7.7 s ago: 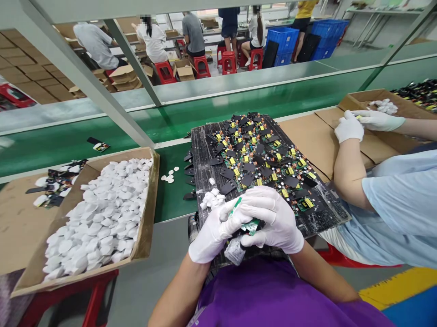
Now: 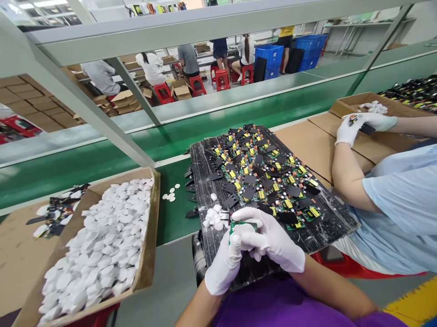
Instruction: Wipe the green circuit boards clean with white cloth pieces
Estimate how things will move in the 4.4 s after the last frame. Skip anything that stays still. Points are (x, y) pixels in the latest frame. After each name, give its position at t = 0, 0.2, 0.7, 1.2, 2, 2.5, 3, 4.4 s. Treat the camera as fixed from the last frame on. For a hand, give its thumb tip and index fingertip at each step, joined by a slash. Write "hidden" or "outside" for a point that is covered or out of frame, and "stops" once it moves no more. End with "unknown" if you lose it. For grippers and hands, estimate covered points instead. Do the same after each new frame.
green circuit board with black tab: (238, 229) (239, 231) (209, 251) (199, 228) (206, 229) (209, 230) (217, 225) (231, 218)
small bunch of white cloth pieces: (214, 217) (214, 217) (214, 217) (219, 218) (230, 222) (234, 223) (239, 225) hidden
left hand: (239, 234)/(259, 243) (240, 238)/(265, 253) (233, 254)/(236, 262) (216, 222)/(216, 213) (223, 224)/(220, 212) (225, 223)/(223, 211) (237, 221)/(239, 236) (231, 219)/(230, 196)
right hand: (238, 239)/(230, 223) (243, 232)/(233, 224) (245, 231)/(232, 217) (220, 230)/(220, 217) (240, 223)/(236, 212) (249, 230)/(247, 228) (251, 227)/(242, 218) (256, 228)/(249, 219)

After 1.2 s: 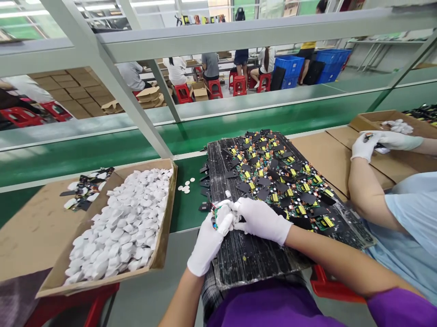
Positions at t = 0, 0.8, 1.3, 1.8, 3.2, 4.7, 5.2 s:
green circuit board with black tab: (216, 217) (220, 220) (224, 221) (235, 216) (247, 212) (251, 216) (251, 214)
small bunch of white cloth pieces: (232, 213) (245, 216) (247, 219) (256, 219) hidden hidden hidden
white cloth piece: hidden hidden hidden hidden (249, 205) (254, 214) (254, 211)
left hand: (233, 213)/(231, 206) (238, 217)/(235, 206) (240, 216)/(237, 206) (255, 214)/(254, 229) (249, 212)/(247, 192) (248, 213)/(245, 215) unknown
right hand: (232, 224)/(232, 212) (255, 218)/(250, 208) (261, 228)/(259, 226) (266, 223)/(259, 213) (271, 225)/(266, 214) (266, 212)/(255, 211) (263, 218)/(249, 217)

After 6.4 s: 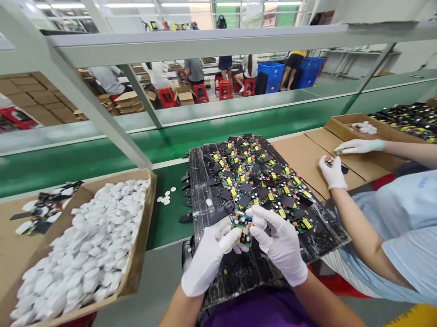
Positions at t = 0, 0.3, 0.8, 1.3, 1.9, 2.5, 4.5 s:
green circuit board with black tab: (242, 226) (235, 223) (239, 224) (234, 221) (239, 222) (232, 226) (233, 237)
left hand: (244, 228)/(247, 219) (238, 221)/(241, 217) (241, 228)/(241, 213) (238, 224)/(240, 219) (238, 224)/(234, 209) (231, 226)/(238, 232) (219, 226)/(229, 248)
right hand: (251, 228)/(253, 208) (250, 235)/(248, 219) (251, 230)/(247, 215) (244, 230)/(237, 215) (242, 226)/(240, 220) (234, 242)/(230, 222) (227, 257)/(225, 220)

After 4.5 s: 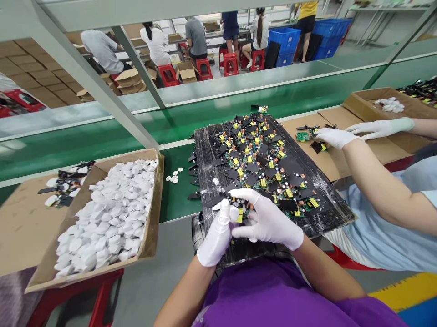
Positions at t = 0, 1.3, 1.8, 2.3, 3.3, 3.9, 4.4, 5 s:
green circuit board with black tab: (240, 211) (213, 229) (162, 257) (127, 229) (183, 127) (131, 146) stops
left hand: (225, 201)/(234, 222) (234, 203)/(231, 216) (224, 210)/(233, 205) (196, 198)/(208, 200) (180, 182)/(186, 177) (176, 185)/(180, 178) (191, 223)/(190, 221) (200, 224)/(205, 228)
right hand: (233, 230)/(230, 196) (231, 223)/(232, 199) (221, 219)/(222, 206) (201, 213)/(193, 197) (185, 126)/(187, 122) (216, 183)/(222, 184) (278, 201)/(271, 192) (277, 206)/(274, 195)

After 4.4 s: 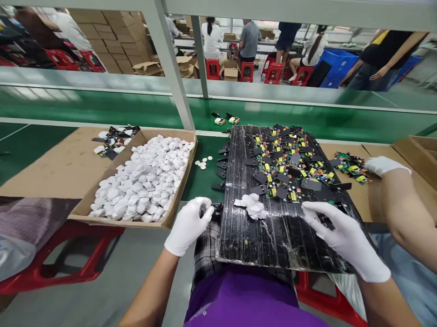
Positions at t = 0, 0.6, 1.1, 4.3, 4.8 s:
green circuit board with black tab: (214, 209) (220, 206) (217, 211) hidden (218, 180)
left hand: (212, 208)/(211, 206) (220, 213)/(221, 217) (220, 218)/(224, 208) unknown
right hand: (307, 218)/(302, 206) (301, 222)/(300, 210) (301, 223)/(299, 212) (275, 214)/(273, 203) (277, 222)/(278, 209)

